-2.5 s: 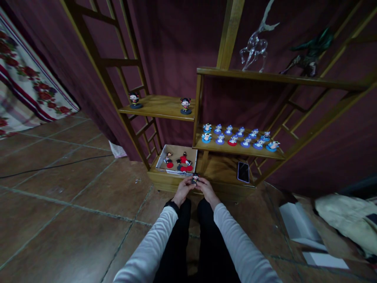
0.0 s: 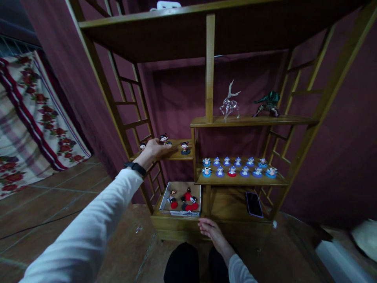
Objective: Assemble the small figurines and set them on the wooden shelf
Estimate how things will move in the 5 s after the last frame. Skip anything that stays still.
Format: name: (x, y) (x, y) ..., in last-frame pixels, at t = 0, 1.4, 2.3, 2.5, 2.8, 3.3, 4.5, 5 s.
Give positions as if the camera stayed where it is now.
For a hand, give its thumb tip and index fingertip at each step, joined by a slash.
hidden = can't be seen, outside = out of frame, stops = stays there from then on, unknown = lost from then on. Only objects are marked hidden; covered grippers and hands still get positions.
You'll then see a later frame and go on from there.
small black-haired figurine with dark base: (164, 141) (177, 134) (195, 214) (199, 219) (201, 218) (201, 220) (198, 222) (199, 223)
left hand: (173, 146)/(167, 143) (184, 141)/(180, 138) (197, 219)/(195, 212) (199, 225)/(198, 218) (200, 228)/(200, 222) (199, 232)/(200, 223) stops

